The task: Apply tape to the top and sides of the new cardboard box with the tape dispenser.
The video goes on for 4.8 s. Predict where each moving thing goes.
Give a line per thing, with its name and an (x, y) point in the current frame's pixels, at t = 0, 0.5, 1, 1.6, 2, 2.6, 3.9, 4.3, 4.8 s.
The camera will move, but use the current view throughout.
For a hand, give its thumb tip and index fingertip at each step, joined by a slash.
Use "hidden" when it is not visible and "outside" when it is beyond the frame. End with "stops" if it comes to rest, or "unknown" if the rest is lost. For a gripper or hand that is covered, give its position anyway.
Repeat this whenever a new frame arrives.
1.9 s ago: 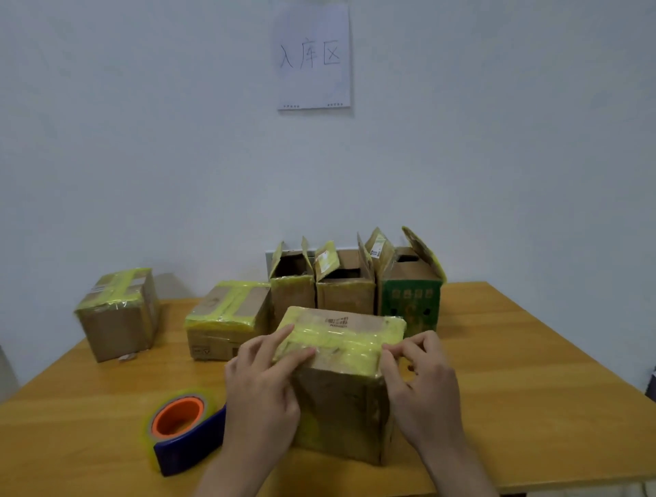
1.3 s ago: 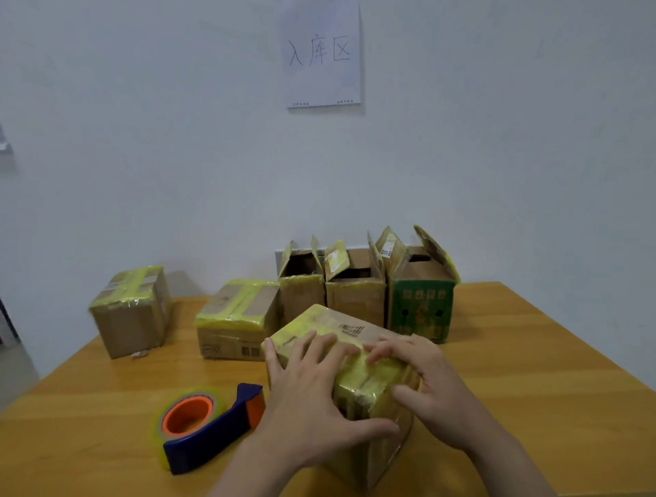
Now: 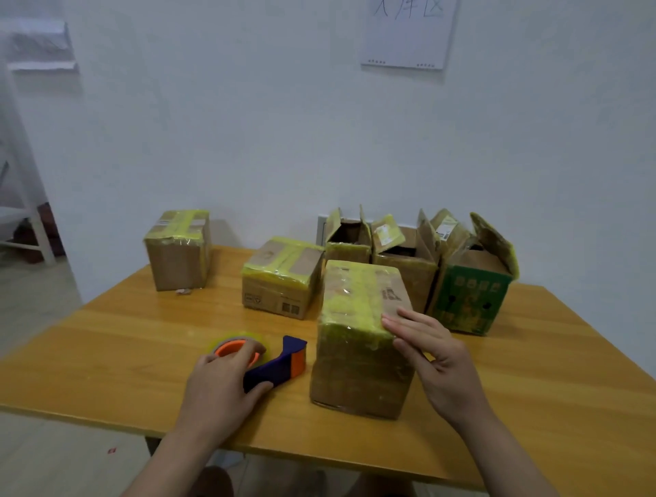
blue and orange tape dispenser: (258, 366) (262, 322) (328, 344) (333, 347) (326, 341) (308, 322) (312, 310) (300, 315) (272, 309)
left hand: (279, 377)/(267, 341) (274, 335)/(268, 297) (319, 353)/(316, 316) (316, 341)/(324, 312) (315, 336)/(319, 308) (321, 302)/(312, 287) (324, 294)/(324, 274) (312, 319)/(302, 297) (287, 313)/(277, 292)
right hand: (398, 340)/(386, 316) (368, 284)/(350, 277) (391, 309)/(367, 317) (404, 328)/(394, 334) (433, 327)/(420, 332) (416, 329)/(411, 333) (406, 293)/(405, 280) (367, 295)/(371, 278) (369, 299)/(372, 294)

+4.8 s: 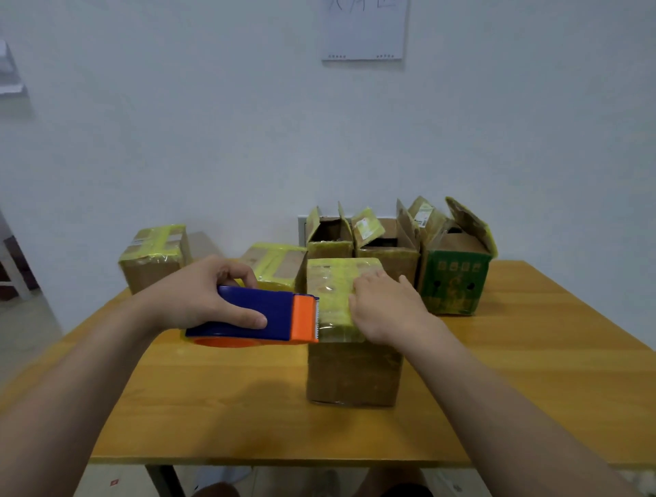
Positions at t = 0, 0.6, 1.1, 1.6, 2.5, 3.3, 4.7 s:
blue and orange tape dispenser: (252, 317) (198, 320) (228, 328) (185, 314) (241, 382) (226, 374) (226, 374)
left hand: (269, 319)/(259, 299) (220, 313)/(210, 301) (272, 312)/(245, 296) (255, 314)/(242, 296) (262, 369)/(250, 345) (300, 302)/(333, 314) (319, 310)/(333, 309)
right hand: (353, 294)/(357, 289) (314, 291)/(331, 272) (306, 300)/(330, 272) (306, 300)/(329, 273) (366, 300)/(354, 297) (398, 310)/(369, 315) (379, 319)/(366, 313)

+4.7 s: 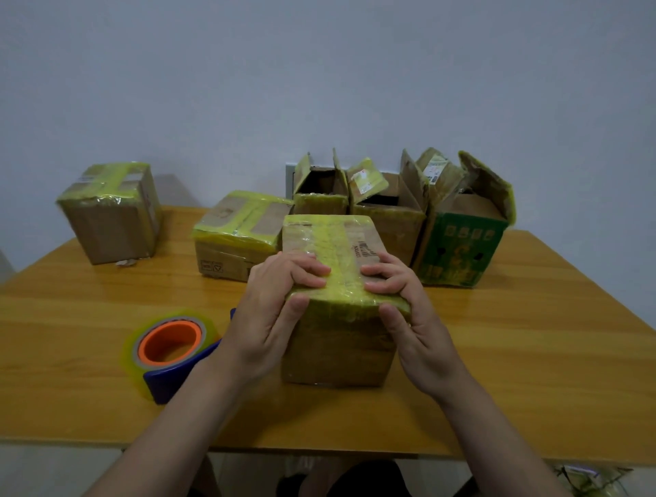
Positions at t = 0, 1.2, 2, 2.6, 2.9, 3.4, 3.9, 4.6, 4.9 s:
tall brown cardboard box with yellow tape: (336, 302) (337, 298) (341, 302) (347, 299) (348, 299) (349, 298) (346, 296) stops
left hand: (303, 278)/(320, 277) (344, 291)/(319, 281) (300, 275)/(319, 276) (311, 300)/(301, 294) (307, 299)/(299, 294) (324, 291)/(318, 285) (351, 293)/(346, 282) (296, 299)/(300, 274) (295, 291)/(302, 280)
right hand: (380, 293)/(362, 283) (361, 296)/(371, 286) (402, 286)/(372, 282) (392, 306)/(384, 292) (390, 297)/(382, 289) (365, 296)/(364, 289) (357, 293)/(355, 287) (381, 304)/(379, 300) (386, 299)/(384, 298)

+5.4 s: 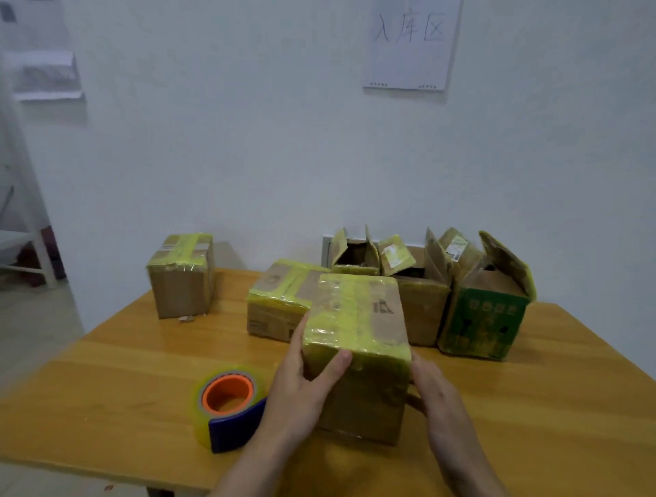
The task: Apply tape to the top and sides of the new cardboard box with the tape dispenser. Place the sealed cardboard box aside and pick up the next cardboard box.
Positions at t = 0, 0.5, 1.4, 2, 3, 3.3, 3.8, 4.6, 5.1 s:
tall brown cardboard box with yellow tape: (357, 356) (223, 248) (234, 249) (228, 280) (220, 273) stops
low taped cardboard box with QR code: (282, 299) (282, 299) (295, 284) (289, 292) (282, 290) stops
narrow cardboard box with white shipping label: (355, 256) (355, 256) (355, 256) (355, 256) (345, 266) (348, 275) (376, 323) (409, 353) (408, 362)
left hand: (353, 350)/(319, 303) (257, 277)/(192, 225) (256, 262)/(213, 226) (234, 281)/(209, 236) (255, 274)/(232, 229) (304, 276)/(287, 238) (345, 284)/(330, 258) (397, 310)/(385, 296) (409, 314)/(392, 268)
right hand: (412, 353)/(397, 335) (272, 262)/(275, 240) (260, 269)/(269, 253) (284, 309)/(298, 284) (330, 283)/(349, 260) (338, 282)/(348, 280) (370, 332)/(398, 338) (416, 371)/(426, 347) (437, 353)/(462, 298)

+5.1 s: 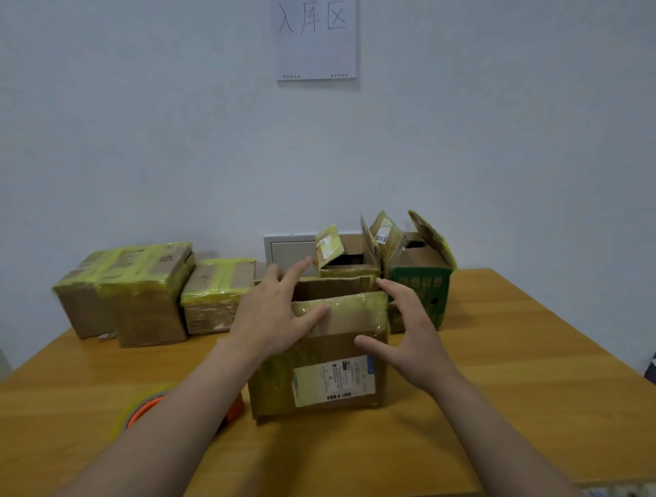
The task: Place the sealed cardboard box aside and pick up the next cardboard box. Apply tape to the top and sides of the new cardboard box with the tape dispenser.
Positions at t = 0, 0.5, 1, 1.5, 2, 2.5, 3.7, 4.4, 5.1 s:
blue and orange tape dispenser: (169, 412) (169, 412) (169, 412) (186, 412) (238, 277) (284, 302) (291, 299) (276, 296) (276, 298)
narrow cardboard box with white shipping label: (319, 350) (314, 360) (306, 369) (293, 371) (294, 369) stops
left hand: (328, 302)/(309, 260) (321, 311)/(308, 299) (330, 368)/(307, 301) (218, 412)/(192, 373) (240, 241)/(240, 254) (309, 264)/(301, 274) (312, 261)/(306, 267) (290, 258)/(279, 274) (305, 261)/(285, 275)
right hand: (355, 336)/(377, 278) (342, 320)/(347, 286) (318, 329)/(329, 297) (317, 329)/(327, 296) (329, 318)/(332, 288) (356, 278)/(346, 287) (382, 297)/(392, 288) (366, 299)/(366, 299) (372, 308)/(371, 305)

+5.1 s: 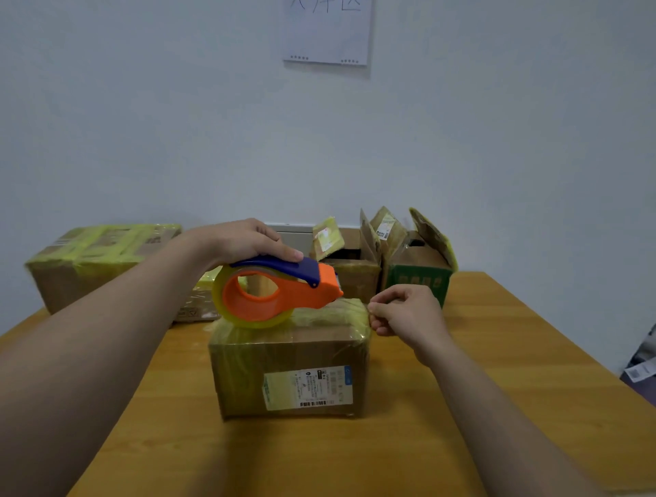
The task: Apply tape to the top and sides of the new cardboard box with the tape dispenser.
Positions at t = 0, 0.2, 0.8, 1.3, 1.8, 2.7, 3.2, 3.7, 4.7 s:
blue and orange tape dispenser: (275, 290) (277, 290) (278, 293) (272, 294) (219, 297) (194, 302) (190, 318) (155, 328) (130, 342)
narrow cardboard box with white shipping label: (291, 360) (291, 360) (291, 360) (283, 367) (283, 360) (283, 360) (281, 354) (277, 355) (270, 358)
left hand: (310, 252)/(285, 266) (311, 256)/(291, 266) (311, 263)/(290, 270) (310, 263)/(283, 271) (257, 270)/(239, 276) (231, 275)/(208, 283) (224, 283)/(205, 295) (181, 294)/(173, 310) (168, 308)/(153, 321)
right hand: (373, 306)/(372, 303) (373, 309)/(376, 302) (379, 301)/(382, 291) (300, 352)/(347, 285) (299, 363)/(339, 290) (267, 363)/(308, 288) (223, 375)/(263, 290) (222, 376)/(266, 291) (196, 375)/(226, 295)

